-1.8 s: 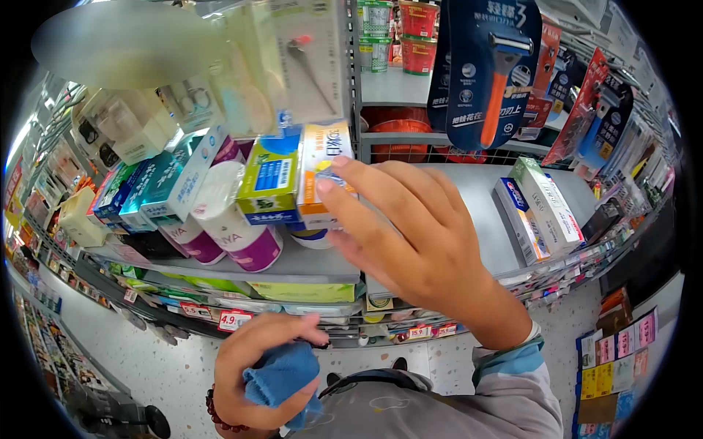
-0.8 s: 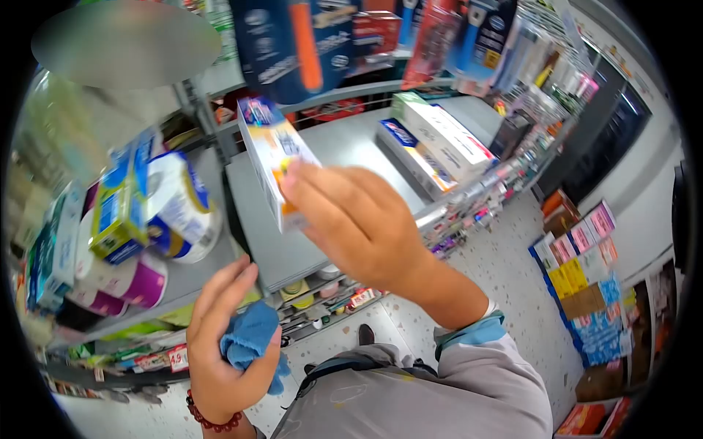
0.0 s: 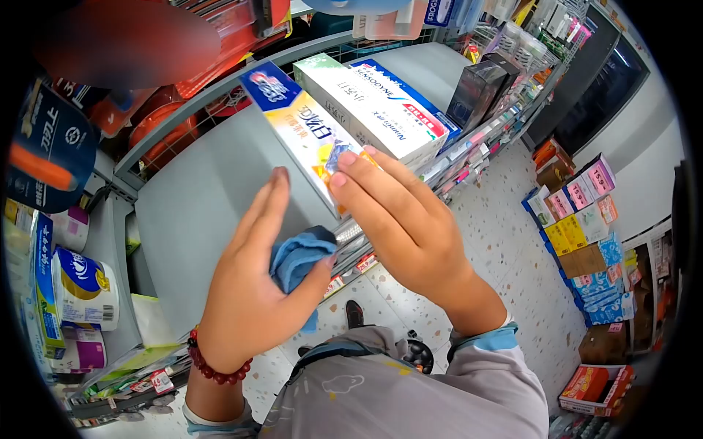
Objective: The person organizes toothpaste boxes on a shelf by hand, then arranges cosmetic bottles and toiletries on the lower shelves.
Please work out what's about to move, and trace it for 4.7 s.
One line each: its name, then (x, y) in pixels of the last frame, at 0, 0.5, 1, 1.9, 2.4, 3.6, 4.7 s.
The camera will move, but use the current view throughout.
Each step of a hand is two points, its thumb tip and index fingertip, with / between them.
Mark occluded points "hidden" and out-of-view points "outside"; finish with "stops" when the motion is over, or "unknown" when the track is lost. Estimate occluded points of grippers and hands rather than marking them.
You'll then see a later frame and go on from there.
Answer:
blue cleaning cloth: (299, 261) (332, 222) (339, 220) (379, 220) (384, 213) (262, 432) (255, 281)
white, orange and blue Crest toothpaste box: (304, 132) (329, 136) (324, 129) stops
blue and lime-green toothpaste box: (44, 285) (44, 285) (44, 285) (44, 285) (44, 285) (54, 291) (244, 196)
left hand: (321, 261)/(281, 176) (349, 222)/(316, 149) (352, 221)/(328, 144) (378, 237)/(339, 150) (379, 231)/(337, 148) outside/(268, 413) (262, 262)/(233, 217)
right hand: (351, 215)/(339, 180) (420, 157)/(402, 122) (414, 163)/(394, 133) (421, 159)/(392, 130) (421, 155)/(397, 130) unknown

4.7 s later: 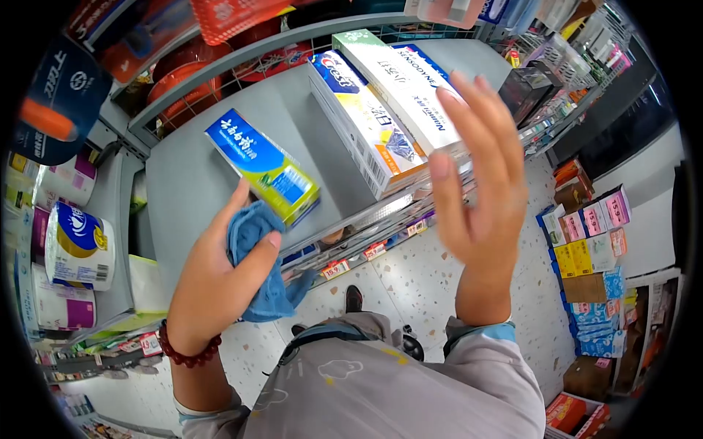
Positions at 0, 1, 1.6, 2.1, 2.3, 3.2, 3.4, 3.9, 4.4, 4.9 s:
blue cleaning cloth: (261, 258) (313, 240) (318, 247) (322, 255) (319, 280) (165, 398) (163, 391) (161, 389) (189, 378) (174, 389)
blue and lime-green toothpaste box: (263, 166) (326, 150) (324, 149) (316, 146) stops
left hand: (273, 239)/(248, 186) (313, 257)/(332, 178) (328, 262)/(331, 172) (331, 271)/(327, 181) (319, 303)/(314, 208) (191, 407)/(163, 398) (177, 397)/(154, 383) (161, 407)/(141, 392) (172, 398)/(153, 370) (167, 393)/(155, 377)
right hand: (417, 161)/(436, 96) (407, 147)/(401, 102) (401, 155)/(405, 100) (369, 185)/(357, 134) (359, 212)/(352, 142) (158, 424)/(161, 374) (180, 422)/(185, 388) (197, 406)/(182, 391) (224, 373)/(203, 357) (167, 375)/(140, 362)

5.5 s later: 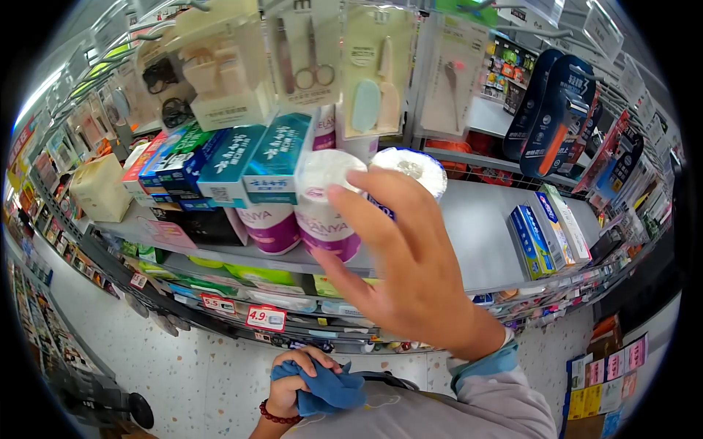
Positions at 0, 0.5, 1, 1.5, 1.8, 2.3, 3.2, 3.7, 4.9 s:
blue cleaning cloth: (324, 387) (297, 393) (307, 393) (357, 388) (390, 387) (416, 388) (371, 393) (368, 391) (390, 391)
shiny teal and white toothpaste box: (279, 157) (281, 155) (351, 206) (547, 266) (516, 287) (486, 277) (479, 258) (472, 258) (510, 229)
left hand: (307, 389)/(310, 374) (284, 389)/(286, 375) (294, 388)/(299, 374) (346, 381)/(349, 368) (384, 386)/(395, 374) (430, 388)/(443, 380) (379, 387)/(393, 380) (363, 384)/(379, 373) (386, 386)/(403, 376)
right hand: (341, 250)/(349, 188) (307, 206)/(271, 157) (386, 257)/(386, 198) (556, 300)/(587, 275) (523, 322)/(544, 299) (498, 323)/(506, 308) (479, 307)/(492, 284) (491, 315)/(521, 297) (498, 260)/(503, 241)

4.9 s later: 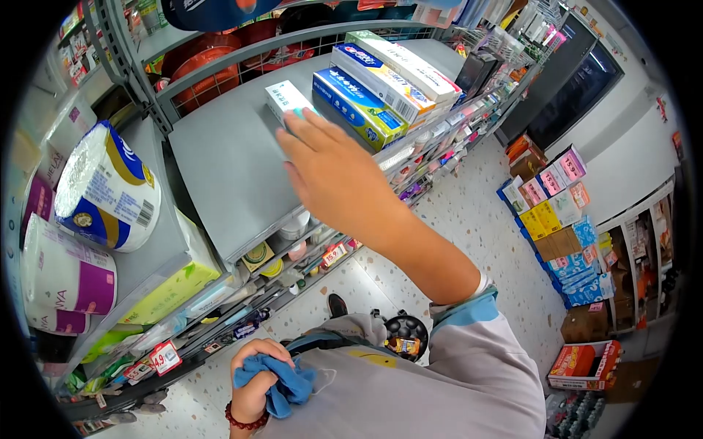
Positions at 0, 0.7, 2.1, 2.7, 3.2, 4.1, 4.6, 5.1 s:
blue cleaning cloth: (279, 382) (286, 383) (254, 412) (247, 409) (294, 376) (319, 208) (344, 190) (346, 198)
shiny teal and white toothpaste box: (297, 110) (332, 113) stops
teal and white toothpaste box: hidden hidden hidden (67, 349) (301, 193) (309, 131) (311, 129) (314, 133)
left hand: (272, 378)/(280, 358) (279, 378)/(289, 357) (248, 403)/(253, 390) (243, 397)/(247, 386) (294, 367)/(308, 350) (326, 194)/(315, 144) (353, 196)/(321, 138) (340, 203)/(339, 139)
right hand: (299, 159)/(291, 131) (367, 99)/(350, 84) unknown

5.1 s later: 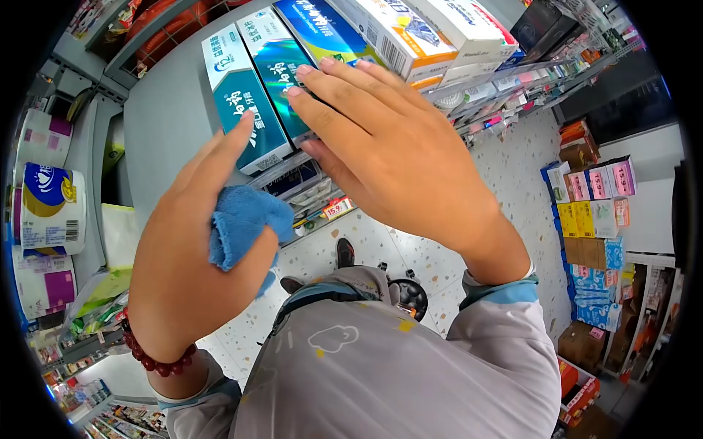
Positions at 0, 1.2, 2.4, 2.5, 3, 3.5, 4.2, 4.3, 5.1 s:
blue cleaning cloth: (247, 223) (261, 253) (118, 412) (114, 410) (100, 428) (155, 416) (170, 355) (176, 352) (188, 267)
teal and white toothpaste box: (245, 99) (247, 83) stops
green and blue Darlie toothpaste box: hidden hidden hidden hidden (107, 379) (173, 369) (209, 272) (207, 254) (191, 128)
left hand: (241, 228)/(250, 120) (268, 278)/(242, 183) (120, 409)/(113, 407) (117, 409)/(110, 404) unknown
right hand: (316, 146)/(308, 100) (308, 168)/(284, 106) unknown

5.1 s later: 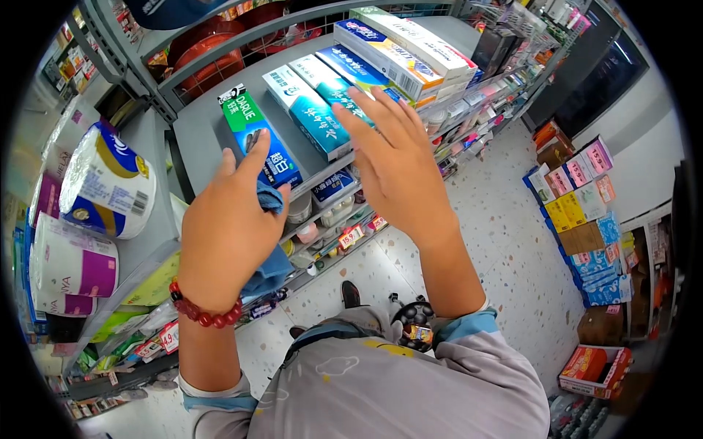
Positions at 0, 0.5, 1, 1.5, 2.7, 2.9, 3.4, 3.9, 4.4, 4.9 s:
blue cleaning cloth: (267, 241) (298, 192) (314, 200) (255, 336) (56, 366) (56, 370) (136, 426) (238, 374) (275, 282) (287, 233)
green and blue Darlie toothpaste box: (258, 138) (278, 127) (280, 128) (280, 124) (280, 124) (280, 124) (280, 124) (280, 124) (280, 124) hidden
green and blue Darlie toothpaste box: (36, 289) (36, 289) (36, 289) (36, 289) (37, 318) hidden (175, 413) (303, 252) (309, 202) (264, 114)
left hand: (275, 186)/(259, 138) (306, 182)/(298, 134) (311, 184)/(278, 129) (256, 315)/(218, 248) unknown
right hand: (360, 148)/(345, 112) (358, 149)/(331, 124) (347, 155)/(330, 123) (263, 207)/(228, 170) unknown

